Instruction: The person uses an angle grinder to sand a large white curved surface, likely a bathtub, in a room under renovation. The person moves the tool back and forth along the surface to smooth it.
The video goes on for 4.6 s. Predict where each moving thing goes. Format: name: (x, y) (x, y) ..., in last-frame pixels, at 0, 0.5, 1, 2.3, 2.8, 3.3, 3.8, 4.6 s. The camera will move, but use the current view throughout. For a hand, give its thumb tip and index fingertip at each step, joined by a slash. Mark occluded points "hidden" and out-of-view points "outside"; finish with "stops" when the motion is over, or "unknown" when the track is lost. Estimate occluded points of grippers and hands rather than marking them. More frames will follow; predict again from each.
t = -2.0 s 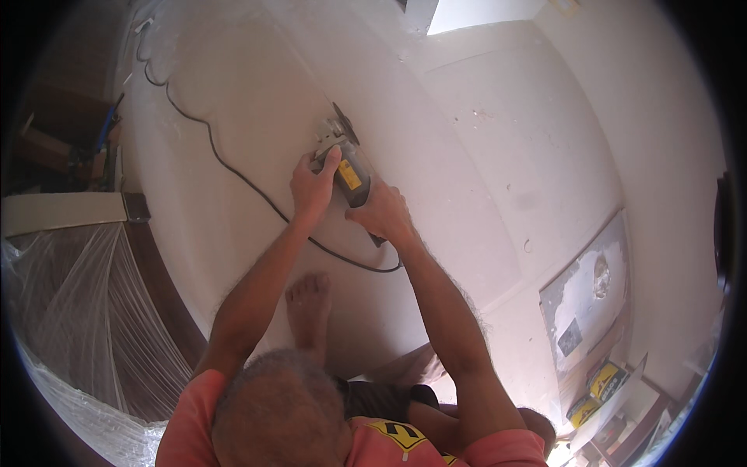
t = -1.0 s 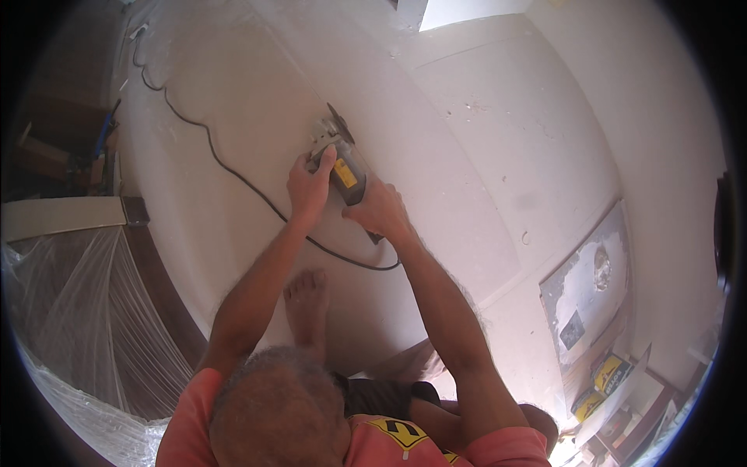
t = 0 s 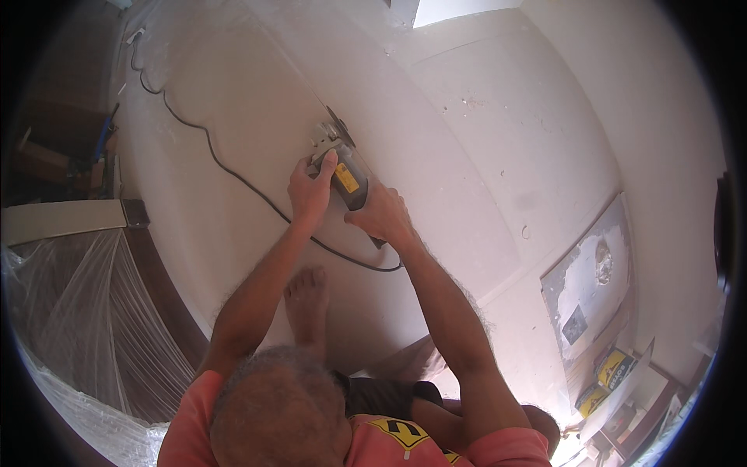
gray angle grinder with yellow label: (345, 173) (346, 172) (348, 176) (353, 182) (353, 181) (355, 186) (357, 187) (361, 191)
left hand: (333, 152)/(321, 161) (335, 152)/(322, 161) (336, 157)/(322, 164) (341, 161)/(325, 168) (341, 161)/(327, 168) (344, 166)/(329, 171) (345, 168)/(329, 173) (350, 171)/(334, 176)
right hand: (352, 220)/(369, 195) (353, 219)/(370, 195) (356, 224)/(371, 199) (358, 229)/(376, 202) (360, 229)/(376, 203) (361, 234)/(379, 208) (362, 236)/(379, 209) (365, 239)/(383, 211)

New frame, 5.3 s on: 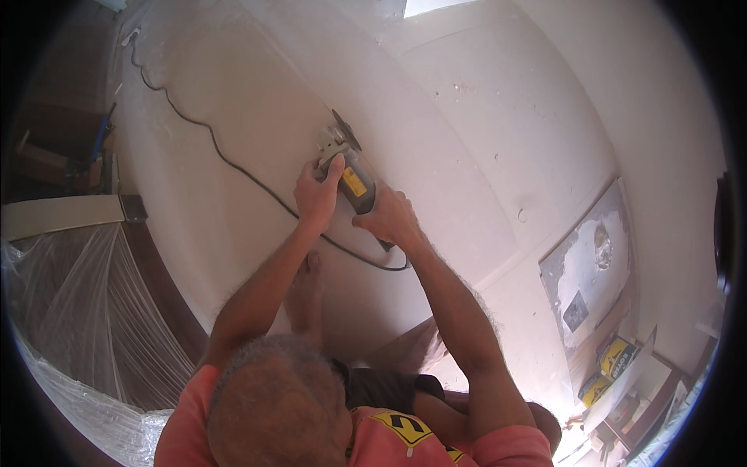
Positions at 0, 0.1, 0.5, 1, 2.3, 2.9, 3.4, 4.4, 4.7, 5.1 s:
gray angle grinder with yellow label: (353, 176) (352, 176) (355, 180) (354, 179) (357, 184) (359, 189) (359, 189) (360, 193) stops
left hand: (341, 157)/(326, 163) (342, 157)/(327, 165) (342, 161)/(328, 167) (343, 160)/(327, 166) (347, 165)/(331, 172) (350, 171)/(334, 175) (350, 172)/(334, 175) (352, 177)/(336, 179) stops
right hand: (359, 224)/(375, 198) (359, 225)/(376, 199) (360, 229)/(377, 201) (361, 228)/(378, 201) (364, 232)/(380, 206) (367, 239)/(383, 210) (366, 239)/(382, 211) (368, 244)/(384, 214) stops

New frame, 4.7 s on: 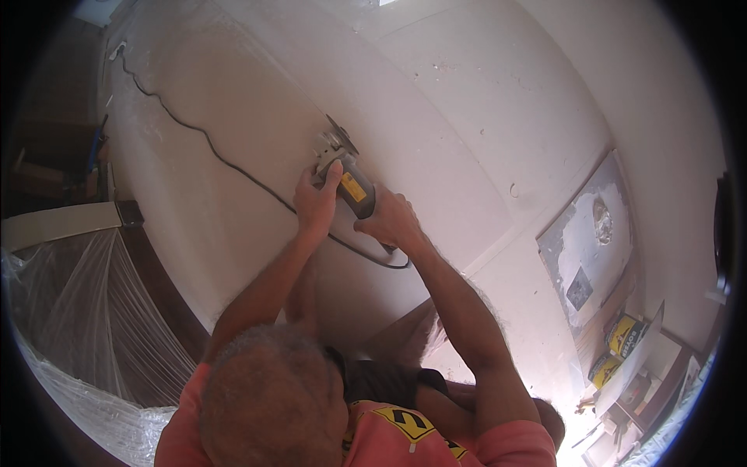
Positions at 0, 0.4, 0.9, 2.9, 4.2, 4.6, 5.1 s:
gray angle grinder with yellow label: (351, 181) (353, 183) (355, 186) (331, 160) (360, 187) stops
left hand: (338, 163)/(325, 168) (339, 164)/(327, 169) (341, 167)/(327, 171) (187, 314)/(163, 284) (347, 194)/(338, 188) stops
right hand: (359, 228)/(375, 198) (361, 229)/(377, 203) (363, 233)/(378, 203) (329, 204)/(331, 183) (375, 246)/(389, 216) stops

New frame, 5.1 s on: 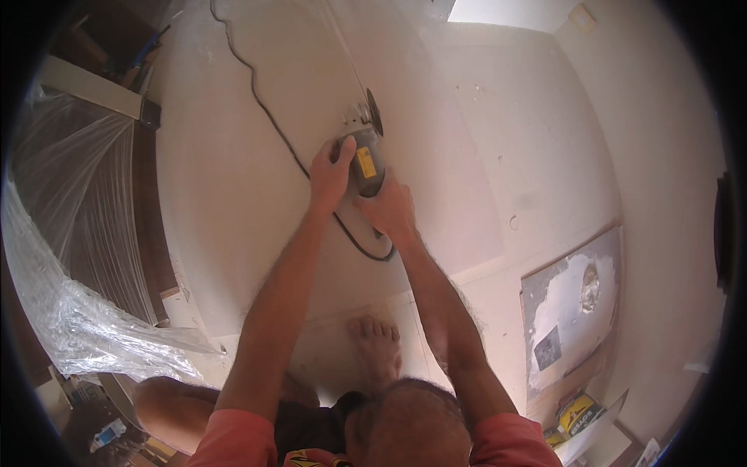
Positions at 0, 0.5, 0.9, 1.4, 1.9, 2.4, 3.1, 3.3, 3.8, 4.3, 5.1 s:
left hand: (352, 138)/(345, 142) (351, 137)/(342, 142) (351, 132)/(345, 139) (352, 136)/(345, 143) (351, 136)/(345, 143) (353, 141)/(345, 148) (353, 140)/(346, 148) (354, 141)/(346, 148) (355, 147)/(346, 152) (355, 145)/(347, 150) (357, 154)/(348, 159)
right hand: (360, 200)/(382, 179) (359, 199)/(380, 179) (358, 196)/(379, 179) (359, 202)/(381, 183) (360, 202)/(381, 180) (361, 207)/(383, 185) (361, 207)/(381, 189) (361, 208)/(383, 188) (362, 214)/(384, 195) (363, 210)/(384, 193) (366, 221)/(386, 203)

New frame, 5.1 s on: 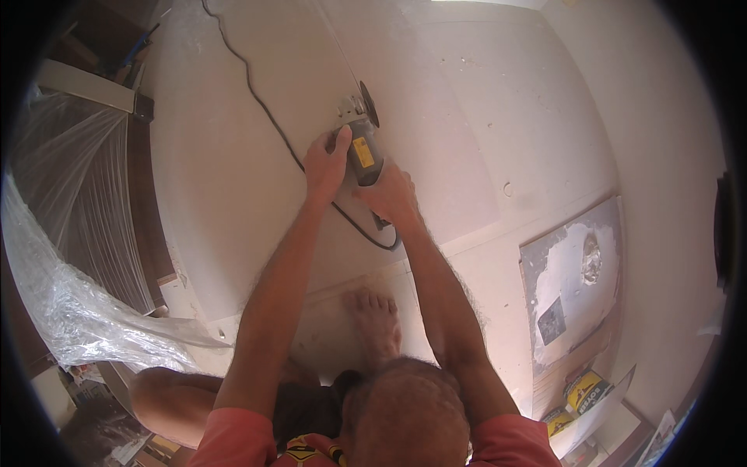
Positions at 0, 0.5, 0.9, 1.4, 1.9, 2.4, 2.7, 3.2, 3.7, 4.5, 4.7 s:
gray angle grinder with yellow label: (363, 147) (361, 142) (363, 149) (363, 151) (364, 152) (366, 159) (363, 155) (366, 159) (367, 165) (368, 167) (371, 170)
left hand: (346, 127)/(338, 135) (346, 124)/(337, 132) (348, 130)/(339, 139) (348, 132)/(340, 140) (348, 132)/(338, 140) (350, 139)/(340, 147) (349, 137)/(339, 145) (351, 139)/(340, 147) (352, 145)/(340, 152) (353, 150)/(341, 159) (355, 151)/(343, 160)
right hand: (359, 192)/(379, 175) (357, 189)/(378, 170) (359, 196)/(380, 176) (359, 197)/(380, 180) (359, 198)/(380, 179) (362, 206)/(383, 187) (360, 202)/(379, 184) (361, 206)/(383, 186) (363, 211)/(382, 196) stops

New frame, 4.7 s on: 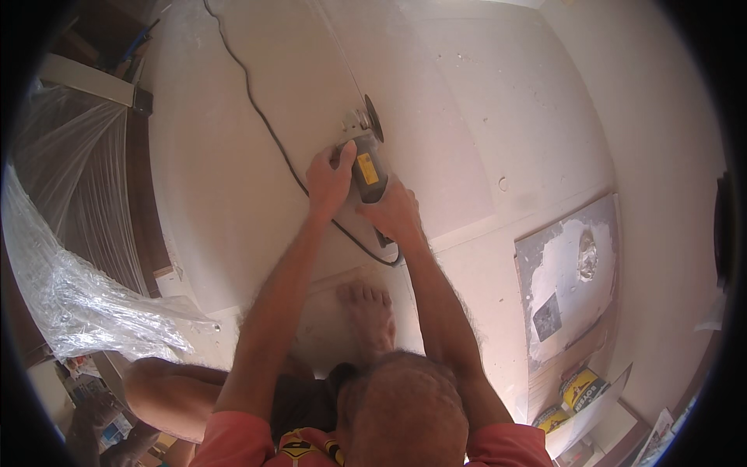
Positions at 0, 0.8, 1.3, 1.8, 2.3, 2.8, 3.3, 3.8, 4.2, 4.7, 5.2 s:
gray angle grinder with yellow label: (368, 162) (369, 163) (369, 171) (369, 167) (372, 175) (373, 178) (372, 176) (373, 184) (373, 182) (376, 189) (376, 187)
left hand: (352, 143)/(341, 152) (353, 144)/(341, 154) (354, 151)/(342, 158) (354, 149)/(343, 158) (357, 156)/(344, 164) (357, 160)/(345, 166) (356, 158)/(343, 166) (359, 166)/(344, 170) (358, 164)/(345, 170) (361, 170)/(345, 174) (361, 169)/(348, 174)
right hand: (361, 208)/(383, 191) (361, 211)/(384, 191) (363, 217)/(385, 200) (364, 214)/(383, 198) (364, 221)/(387, 204) (367, 225)/(387, 207) (365, 224)/(386, 205) (366, 231)/(388, 213) (367, 229)/(387, 211) (368, 236)/(390, 218) (369, 235)/(390, 216)

